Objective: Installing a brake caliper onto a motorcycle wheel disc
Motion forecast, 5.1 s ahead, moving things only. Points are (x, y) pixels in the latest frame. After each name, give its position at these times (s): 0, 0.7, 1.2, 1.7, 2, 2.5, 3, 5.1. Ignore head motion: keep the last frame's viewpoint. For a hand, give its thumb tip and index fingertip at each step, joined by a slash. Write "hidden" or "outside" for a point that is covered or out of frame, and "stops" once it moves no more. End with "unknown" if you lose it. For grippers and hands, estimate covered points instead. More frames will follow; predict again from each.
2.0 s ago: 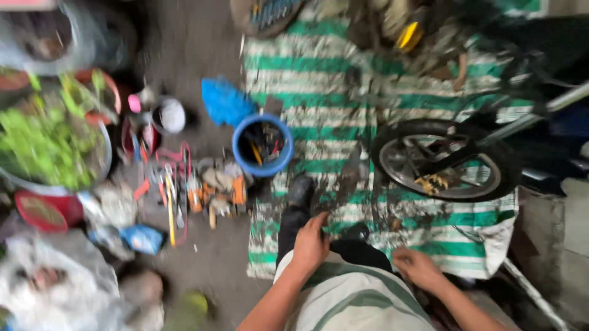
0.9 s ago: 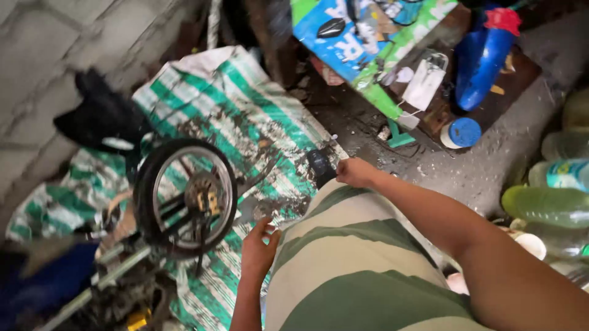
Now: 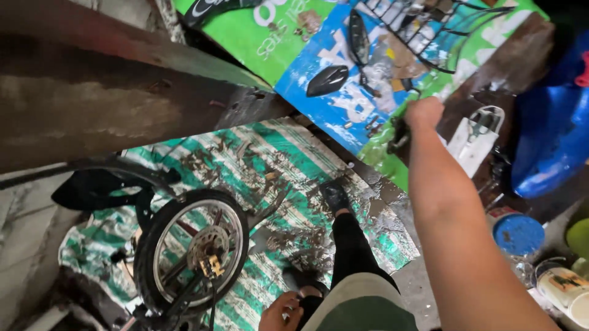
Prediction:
gold brake caliper: (212, 267) (212, 267) (212, 267) (212, 267) (212, 266) (215, 261) (219, 256) (202, 281)
dark L-shaped hex key: (411, 97) (424, 115) (299, 278) (281, 274) (279, 241) (269, 237) (224, 243) hidden
left hand: (300, 308)/(297, 296) (299, 309)/(298, 295) (264, 315)/(252, 309) (237, 272)/(208, 282) (236, 263)/(208, 277) (234, 263)/(218, 275) (234, 260)/(219, 268) (201, 281)/(201, 283)
right hand: (414, 102)/(425, 106) (448, 100)/(451, 88) (302, 261)/(301, 253) (280, 262)/(282, 262) (283, 237)/(282, 238) (273, 239)/(276, 237) (233, 249)/(218, 239) unknown

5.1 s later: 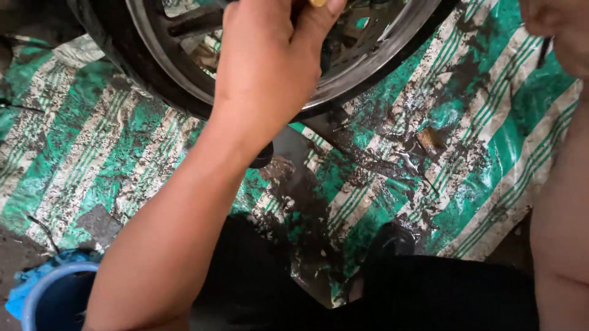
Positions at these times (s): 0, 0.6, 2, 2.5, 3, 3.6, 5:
gold brake caliper: (320, 3) (342, 1) hidden hidden hidden outside outside
dark L-shaped hex key: hidden (347, 124) outside outside outside outside outside
small metal clip: hidden (341, 129) outside outside hidden hidden hidden
left hand: outside (320, 14)/(314, 17) unknown

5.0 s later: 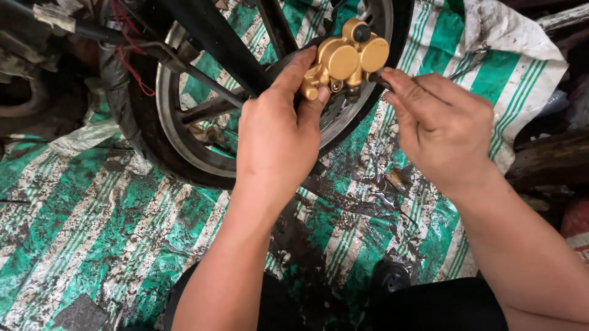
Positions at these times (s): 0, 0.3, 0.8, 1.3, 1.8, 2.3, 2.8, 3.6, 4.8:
gold brake caliper: (348, 59) (348, 59) (349, 66) (347, 55) (347, 55) (342, 55) (341, 63) (341, 62) (338, 70)
dark L-shaped hex key: (383, 83) (390, 85) (385, 87) (394, 93) (371, 117) (355, 122) (348, 133) (351, 112) (369, 91)
left hand: (319, 92)/(312, 49) (321, 93)/(313, 48) (321, 95)/(315, 53) (319, 87)/(311, 45) (321, 86)/(310, 49) (317, 86)/(307, 51) (317, 94)/(309, 59) (317, 95)/(307, 61) (312, 100)/(304, 65)
right hand: (388, 92)/(387, 72) (384, 97)/(386, 75) (405, 70)/(388, 75) (373, 111)/(393, 100) (369, 112)/(367, 109) (363, 136)/(364, 100) (347, 133)/(363, 98) (355, 111)/(360, 117) (366, 96)/(368, 85)

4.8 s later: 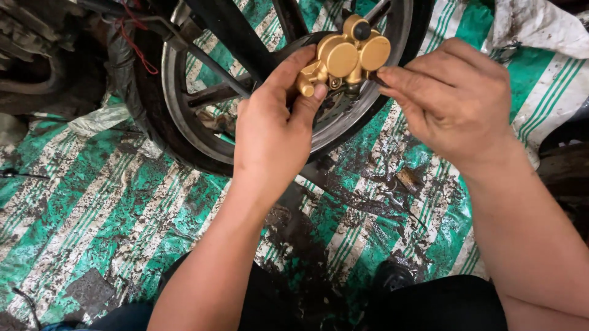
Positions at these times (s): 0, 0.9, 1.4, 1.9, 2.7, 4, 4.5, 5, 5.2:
gold brake caliper: (347, 56) (336, 50) (342, 53) (343, 61) (343, 62) (340, 46) (340, 60) stops
dark L-shaped hex key: (379, 80) (344, 123) (392, 75) (376, 84) (376, 83) (354, 95) (378, 83) (374, 82) (374, 81)
right hand: (376, 86)/(379, 74) (368, 73)/(369, 81) (397, 76)/(398, 69) (384, 87)/(384, 79) (380, 87)/(381, 82) (360, 89)/(371, 94) (381, 82)/(384, 76) (370, 84)/(374, 78) (367, 84)/(376, 76)

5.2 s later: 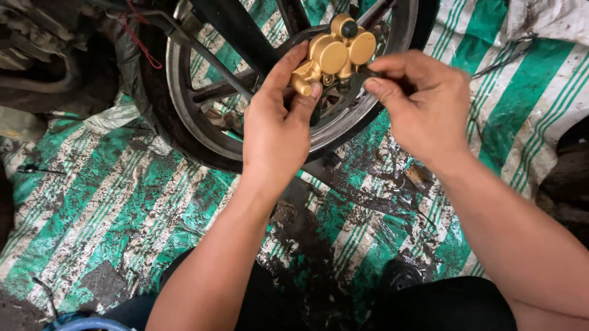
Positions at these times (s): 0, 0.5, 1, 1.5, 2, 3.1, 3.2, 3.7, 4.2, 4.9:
gold brake caliper: (337, 54) (335, 47) (336, 45) (336, 51) (339, 54) (331, 43) (332, 44) (336, 40) (341, 60) (333, 60)
dark L-shaped hex key: (374, 74) (355, 127) (403, 68) (369, 71) (379, 76) (367, 62) (366, 62) (358, 104) (383, 92) (394, 81)
left hand: (316, 87)/(306, 46) (316, 81)/(304, 41) (313, 77)/(306, 38) (313, 82)/(308, 43) (315, 83)/(311, 45) (317, 79)/(298, 40) (318, 80)/(298, 40) (316, 77)/(299, 35) (315, 88)/(314, 47) (304, 81)/(309, 46)
right hand: (367, 78)/(376, 69) (371, 69)/(378, 72) (396, 66)/(397, 60) (365, 73)/(371, 59) (376, 85)/(382, 68) (377, 71)/(373, 113) (376, 70)/(371, 116) (373, 74)/(347, 108) (393, 91)/(378, 86) (404, 85)/(395, 70)

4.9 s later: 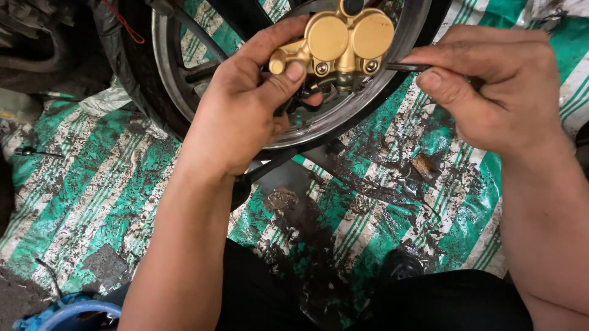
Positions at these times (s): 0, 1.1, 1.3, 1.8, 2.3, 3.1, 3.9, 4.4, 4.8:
gold brake caliper: (339, 41) (346, 41) (343, 45) (336, 33) (336, 34) (345, 31) (352, 38) (350, 39) (352, 45)
dark L-shaped hex key: (407, 67) (395, 72) (388, 76) (379, 57) (372, 61) (385, 73) (395, 63) (387, 67) (384, 70)
left hand: (305, 66)/(312, 24) (318, 75)/(315, 29) (317, 77)/(313, 36) (319, 68)/(306, 33) (316, 68)/(302, 34) (321, 67)/(311, 23) (324, 71)/(319, 26) (324, 74)/(320, 27) (325, 79)/(316, 19)
right hand: (419, 72)/(409, 54) (400, 71)/(441, 86) (397, 78)/(426, 92) (386, 69)/(383, 112) (381, 68)/(362, 118) (375, 89)/(360, 96) (404, 64)/(398, 55) (393, 62)/(392, 60) (381, 71)/(388, 62)

